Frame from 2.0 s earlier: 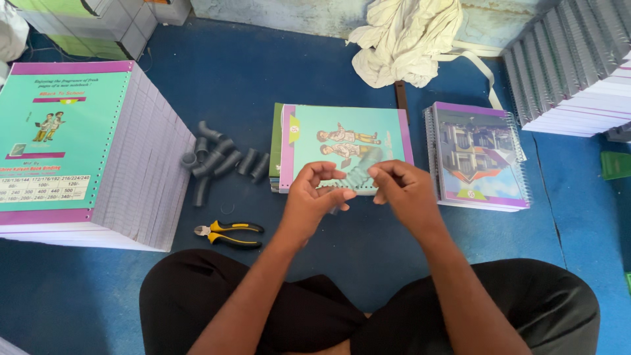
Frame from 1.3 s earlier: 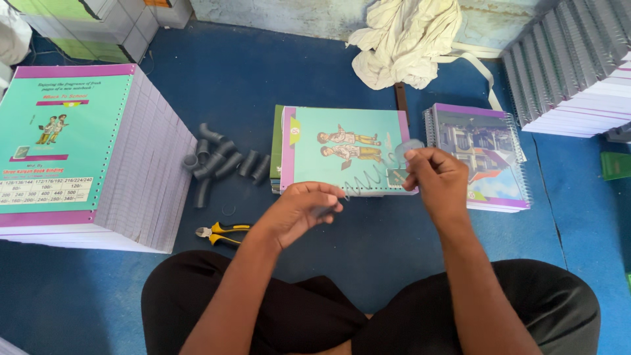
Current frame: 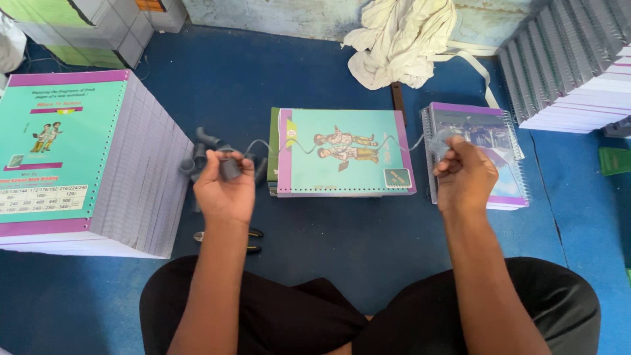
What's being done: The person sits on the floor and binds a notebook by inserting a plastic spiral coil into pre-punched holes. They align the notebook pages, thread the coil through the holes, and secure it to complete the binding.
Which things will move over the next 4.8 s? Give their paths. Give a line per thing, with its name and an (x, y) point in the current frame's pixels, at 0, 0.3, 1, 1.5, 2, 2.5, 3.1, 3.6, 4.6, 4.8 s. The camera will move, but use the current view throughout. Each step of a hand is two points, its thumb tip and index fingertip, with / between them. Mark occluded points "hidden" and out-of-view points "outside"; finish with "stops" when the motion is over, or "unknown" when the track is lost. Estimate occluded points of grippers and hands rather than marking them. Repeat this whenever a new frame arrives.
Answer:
grey plastic spiral coil: (335, 148) (355, 160) (354, 174) (354, 172) (355, 168) (359, 170) (358, 153) (369, 147) (397, 166) (393, 167)
left hand: (206, 152)/(215, 157) (293, 167)/(299, 168) (337, 188)/(344, 184) (342, 195)/(346, 188) (339, 187)/(327, 188) (325, 183)/(334, 187) (270, 159)/(277, 169) (170, 149)/(181, 158) (179, 188)/(177, 187) (182, 194)/(179, 192)
right hand: (458, 141)/(452, 143) (406, 149)/(400, 154) (373, 170)/(372, 163) (351, 188)/(350, 177) (354, 185)/(354, 178) (371, 171)/(368, 168) (446, 142)/(439, 149) (558, 134)/(547, 137) outside outside

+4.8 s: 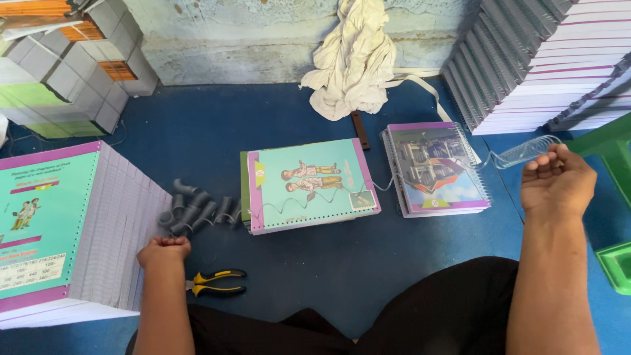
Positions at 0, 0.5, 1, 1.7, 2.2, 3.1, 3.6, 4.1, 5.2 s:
grey plastic spiral coil: (355, 190) (337, 179) (328, 187) (313, 212) (299, 196) (314, 224) (312, 229) (307, 229) (302, 231)
left hand: (162, 244)/(158, 242) (172, 212)/(180, 214) (272, 201)/(281, 210) (301, 200)/(305, 195) (300, 203)/(298, 188) (308, 242)/(309, 204) (324, 236)/(320, 214) (318, 231)/(315, 215) (316, 230)/(314, 226)
right hand: (565, 148)/(558, 147) (510, 141)/(501, 143) (396, 165)/(390, 171) (318, 231)/(316, 222) (316, 227)/(313, 218) (336, 210)/(330, 205) (327, 219)/(329, 230) (324, 219)/(321, 232) (331, 218)/(325, 232)

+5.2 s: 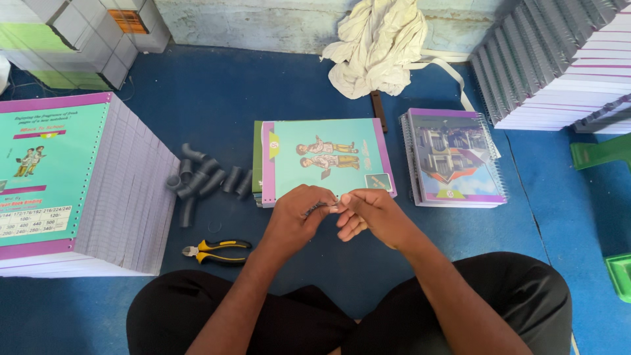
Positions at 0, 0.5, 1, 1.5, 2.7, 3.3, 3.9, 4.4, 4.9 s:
grey plastic spiral coil: (317, 208) (321, 204) (283, 214) (239, 230) (221, 243) (226, 235) (234, 231) stops
left hand: (333, 208)/(332, 204) (335, 211)/(329, 184) (300, 191)/(303, 187) (258, 204)/(264, 208) (255, 206)/(260, 209) (258, 195)/(258, 211) (260, 193)/(265, 209) stops
right hand: (348, 197)/(339, 211) (346, 192)/(339, 205) (323, 214)/(323, 193) (277, 227)/(273, 221) (263, 215)/(260, 214) (263, 211)/(259, 215) (264, 208)/(258, 213) stops

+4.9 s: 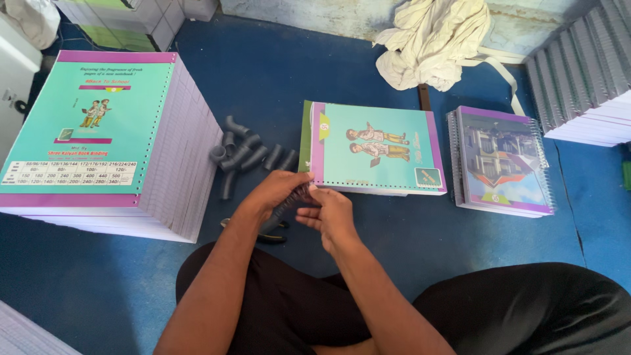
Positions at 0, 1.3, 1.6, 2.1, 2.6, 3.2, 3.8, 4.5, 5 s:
grey plastic spiral coil: (283, 207) (281, 208) (281, 209) (284, 206) (283, 207) (283, 205) (272, 206) (269, 208) (268, 210)
left hand: (309, 175)/(312, 189) (311, 175)/(312, 189) (310, 175)/(311, 187) (309, 176)/(312, 188) (309, 175)/(312, 187) (308, 170)/(311, 187) (304, 178)/(300, 178) (305, 182)/(298, 171) (304, 174)/(299, 177)

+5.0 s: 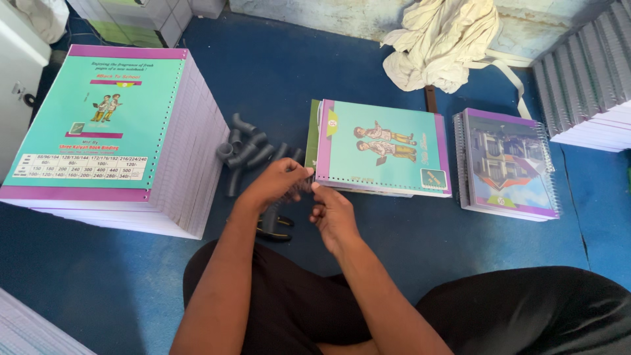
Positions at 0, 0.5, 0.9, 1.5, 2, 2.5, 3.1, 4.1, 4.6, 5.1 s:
left hand: (311, 172)/(305, 176) (309, 179)/(305, 175) (310, 175)/(308, 180) (315, 173)/(312, 192) (321, 184)/(311, 186) (316, 174)/(310, 192) (317, 184)/(312, 189) (314, 190)/(312, 181) (313, 170)/(309, 193) (316, 188)/(310, 171)
right hand: (317, 186)/(318, 193) (321, 189)/(320, 194) (323, 189)/(322, 189) (324, 184)/(320, 188) (326, 186)/(319, 188) (328, 179)/(320, 190) (324, 176)/(316, 188) (325, 172)/(318, 186) (321, 181)/(321, 176) (326, 174)/(323, 181)

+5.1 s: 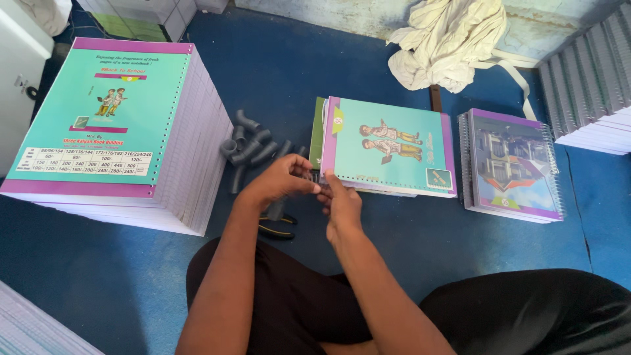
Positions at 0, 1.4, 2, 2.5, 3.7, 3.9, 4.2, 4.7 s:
left hand: (319, 186)/(313, 169) (315, 169)/(313, 184) (314, 174)/(312, 187) (320, 192)/(318, 178) (320, 172)/(316, 189) (321, 170)/(314, 190) (320, 194)/(314, 178) (313, 170)/(311, 175)

